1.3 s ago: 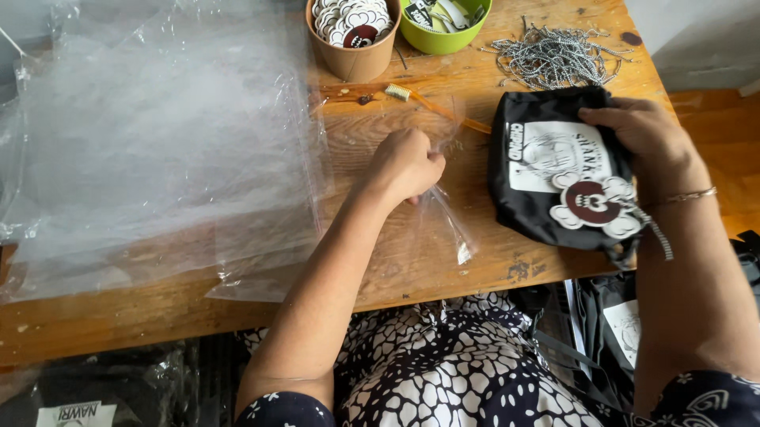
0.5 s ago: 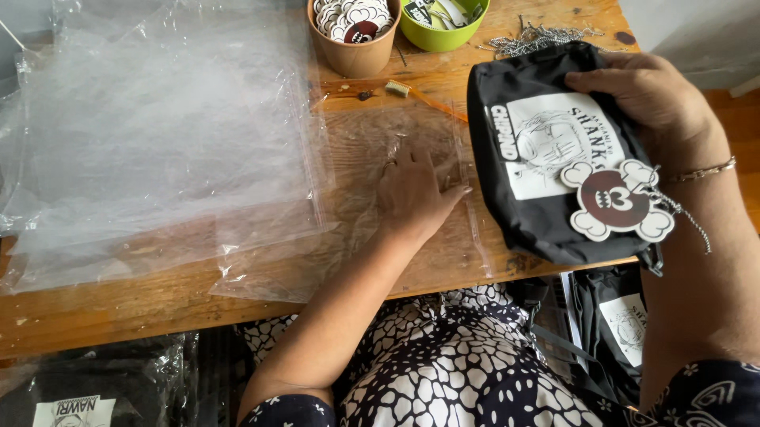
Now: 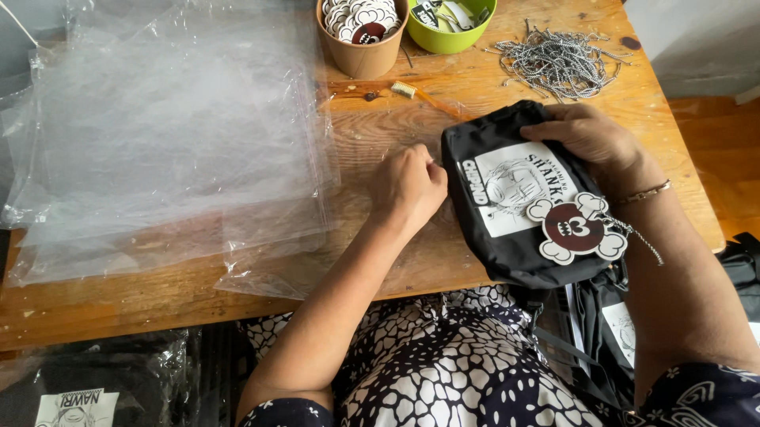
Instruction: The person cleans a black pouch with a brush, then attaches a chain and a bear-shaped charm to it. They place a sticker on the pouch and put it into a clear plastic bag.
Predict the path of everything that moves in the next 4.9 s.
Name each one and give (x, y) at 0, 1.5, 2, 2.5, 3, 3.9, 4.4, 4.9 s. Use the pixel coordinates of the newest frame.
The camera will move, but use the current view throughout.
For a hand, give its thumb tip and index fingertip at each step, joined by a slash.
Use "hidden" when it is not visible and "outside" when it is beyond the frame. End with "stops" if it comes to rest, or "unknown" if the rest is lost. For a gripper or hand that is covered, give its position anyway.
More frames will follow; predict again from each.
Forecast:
black pouch with white label and charm: (525, 196) (423, 214) (427, 211) (426, 212) (428, 200) (417, 185) (406, 188) (408, 183)
clear plastic bag: (350, 208) (346, 215) (354, 212) (355, 207) (363, 198) (370, 193) stops
left hand: (428, 169)/(427, 179) (462, 115)/(421, 99) (443, 132)/(433, 128) (462, 112)/(442, 125) (480, 100)/(477, 111) (496, 165)/(473, 127) (480, 180)/(465, 128) (448, 154)/(460, 148)
right hand: (522, 133)/(515, 131) (443, 149)/(444, 134) (457, 153)/(457, 135) (449, 155)/(444, 133) (471, 185)/(472, 165) (482, 181)/(484, 157) (485, 182)/(479, 162) (464, 180)/(453, 173)

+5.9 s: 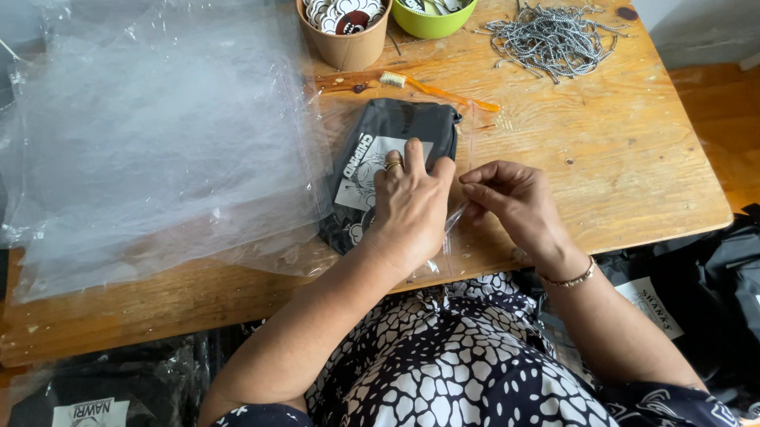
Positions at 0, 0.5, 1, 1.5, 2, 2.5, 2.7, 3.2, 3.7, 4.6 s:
black pouch with white label and charm: (389, 178) (416, 170) (464, 176) (466, 180) (471, 194) (476, 210) (459, 211) (457, 200) (442, 189) (420, 180)
clear plastic bag: (362, 187) (384, 182) (428, 183) (426, 185) (430, 203) (442, 205) (451, 205) (464, 200) (466, 195) (449, 188)
left hand: (420, 209)/(436, 184) (464, 163)/(470, 139) (507, 185)/(504, 165) (547, 144)/(531, 137) (511, 101)/(489, 115) (492, 100)/(497, 105) (534, 100)/(529, 109) (575, 98)/(564, 101) (522, 150)/(482, 116) (516, 160)/(471, 118)
right hand: (464, 188)/(464, 183) (511, 184)/(512, 181) (546, 163)/(566, 137) (522, 162)/(524, 148) (515, 173)/(511, 144) (524, 180)/(514, 151) (494, 180)/(489, 176) (512, 186)/(508, 184) (492, 211)/(493, 187) (500, 218)/(480, 208)

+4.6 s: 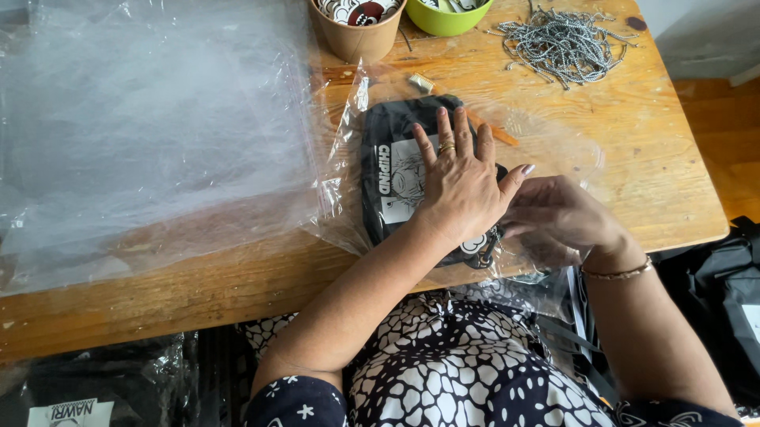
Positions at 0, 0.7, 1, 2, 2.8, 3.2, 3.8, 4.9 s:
black pouch with white label and charm: (427, 180) (425, 178) (422, 180) (398, 166) (395, 160) (397, 166) (393, 220) (421, 204)
clear plastic bag: (457, 190) (449, 188) (447, 187) (452, 188) (449, 182) (457, 180) (431, 192) (425, 145)
left hand: (528, 164)/(482, 119) (529, 168)/(485, 125) (533, 167)/(488, 121) (534, 167)/(490, 117) (516, 172)/(491, 130) (463, 128)/(469, 87) (402, 118)/(386, 120) (371, 88)/(367, 111)
right hand: (507, 222)/(488, 211) (496, 205)/(509, 201) (535, 200)/(531, 194) (479, 209)/(469, 201) (593, 194)/(558, 181) (561, 161)/(563, 119) (541, 111)/(529, 103) (509, 134)/(534, 97)

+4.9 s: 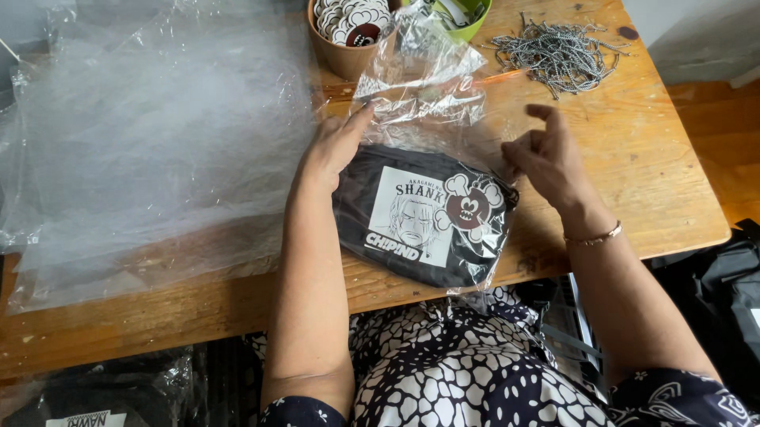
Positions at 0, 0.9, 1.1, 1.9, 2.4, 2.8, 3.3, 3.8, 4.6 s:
black pouch with white label and charm: (422, 217) (444, 234) (443, 233) (441, 232) (441, 231) (443, 228) (471, 121) (441, 189) (434, 189)
clear plastic bag: (424, 160) (443, 182) (445, 182) (441, 179) (440, 186) (444, 186) (462, 97) (459, 249) (443, 227)
left hand: (370, 108)/(367, 129) (435, 151)/(414, 137) (433, 152)/(411, 135) (390, 119)/(388, 97) (379, 153)/(326, 136) (384, 159)/(366, 157) (366, 146)/(351, 136) (367, 245)/(354, 239) (353, 214)/(388, 248)
right hand: (505, 147)/(528, 111) (434, 173)/(439, 132) (475, 148)/(475, 119) (497, 127)/(500, 106) (515, 157)/(531, 154) (527, 147)/(529, 149) (599, 104)/(597, 96) (558, 202)/(542, 208) (543, 208)/(540, 229)

